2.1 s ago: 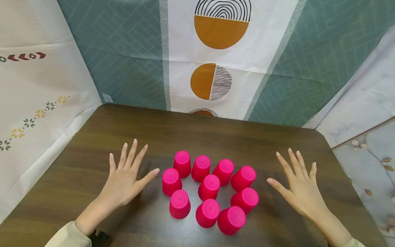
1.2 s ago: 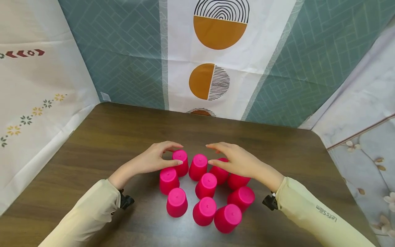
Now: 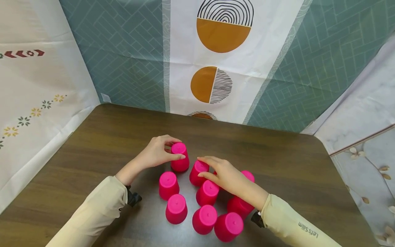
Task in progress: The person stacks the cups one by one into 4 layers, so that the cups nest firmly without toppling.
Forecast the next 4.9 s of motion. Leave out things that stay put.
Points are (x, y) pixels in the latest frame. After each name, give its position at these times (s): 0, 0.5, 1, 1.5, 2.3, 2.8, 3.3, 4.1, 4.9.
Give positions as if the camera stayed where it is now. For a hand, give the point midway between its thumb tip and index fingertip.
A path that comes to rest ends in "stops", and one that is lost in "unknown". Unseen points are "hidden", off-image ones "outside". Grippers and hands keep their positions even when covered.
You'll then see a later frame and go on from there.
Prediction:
pink plastic cup: (198, 172) (198, 172) (198, 172) (198, 171) (201, 154) (197, 154) (193, 155) (199, 159) (199, 159)
pink plastic cup: (169, 185) (169, 185) (169, 185) (169, 185) (169, 185) (166, 186) (166, 187) (167, 186) (177, 165)
left hand: (180, 150) (182, 145) (183, 147) (177, 145) (170, 179) (168, 182) (168, 182) (169, 182) (177, 161)
right hand: (197, 170) (196, 169) (196, 169) (198, 164) (204, 148) (199, 148) (196, 151) (205, 154) (220, 172)

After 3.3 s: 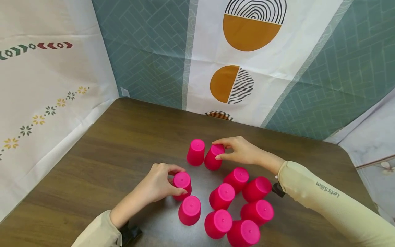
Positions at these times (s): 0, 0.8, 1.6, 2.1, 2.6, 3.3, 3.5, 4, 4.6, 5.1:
pink plastic cup: (214, 157) (226, 162) stops
pink plastic cup: (181, 186) (183, 186) (196, 166) (223, 145) (238, 147) (243, 153) (240, 155) (238, 160) stops
left hand: (184, 182) (185, 182) (196, 162) (223, 138) (240, 139) (247, 149) (244, 153) (242, 157) stops
right hand: (213, 152) (223, 156) (238, 176) (238, 178) stops

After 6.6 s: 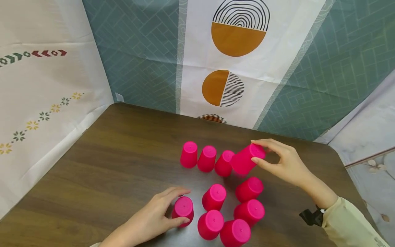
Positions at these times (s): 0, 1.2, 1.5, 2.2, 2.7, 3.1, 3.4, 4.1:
pink plastic cup: (247, 160) (246, 167) stops
right hand: (252, 154) (247, 161) (245, 162) (245, 165) (245, 164) (245, 163) (247, 161) (257, 175)

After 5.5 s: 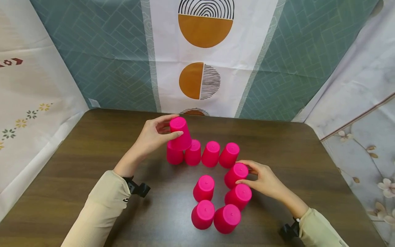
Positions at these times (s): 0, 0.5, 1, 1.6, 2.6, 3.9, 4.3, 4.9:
pink plastic cup: (236, 176) (236, 175) (236, 175) (236, 175) (244, 160) (207, 130) (204, 131) (202, 134)
left hand: (178, 125) (184, 127) (186, 127) (186, 130) (178, 162) (207, 184) stops
right hand: (236, 174) (236, 174) (235, 174) (236, 174) (245, 158) (208, 127) (205, 128) (202, 130)

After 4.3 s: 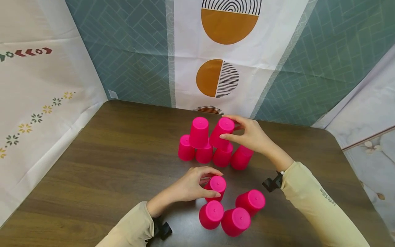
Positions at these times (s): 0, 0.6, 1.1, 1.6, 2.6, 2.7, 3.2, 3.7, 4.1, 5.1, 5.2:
pink plastic cup: (215, 188) (215, 188) (215, 188) (218, 188) (250, 145) (251, 140) (247, 132) (245, 137) (244, 139) stops
pink plastic cup: (251, 202) (251, 202) (251, 202) (251, 202) (251, 202) (251, 202) (251, 202) (253, 202) (253, 201) (253, 196) (256, 190)
left hand: (219, 186) (219, 185) (219, 186) (221, 184) (253, 138) (254, 134) (250, 127) (249, 132) (248, 133) (233, 156) (229, 168)
right hand: (221, 127) (218, 130) (218, 129) (235, 132) (251, 185) (250, 190) (249, 201) (249, 200) (248, 200) (253, 193) (256, 188)

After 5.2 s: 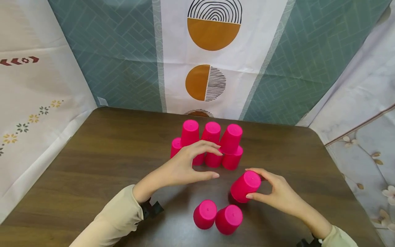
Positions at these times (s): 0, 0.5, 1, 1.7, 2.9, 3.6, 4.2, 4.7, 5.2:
pink plastic cup: (245, 187) (251, 167) (245, 131) (230, 114) stops
pink plastic cup: (206, 214) (206, 214) (206, 214) (205, 213) (205, 213) (205, 213) (206, 211) (197, 193) (187, 161)
left hand: (218, 166) (206, 205) (207, 203) (212, 212) (211, 214) (211, 213) (210, 212) (201, 191) (188, 159)
right hand: (245, 185) (253, 166) (246, 126) (231, 106) (227, 109) (236, 108) (255, 141) (249, 173) (230, 211)

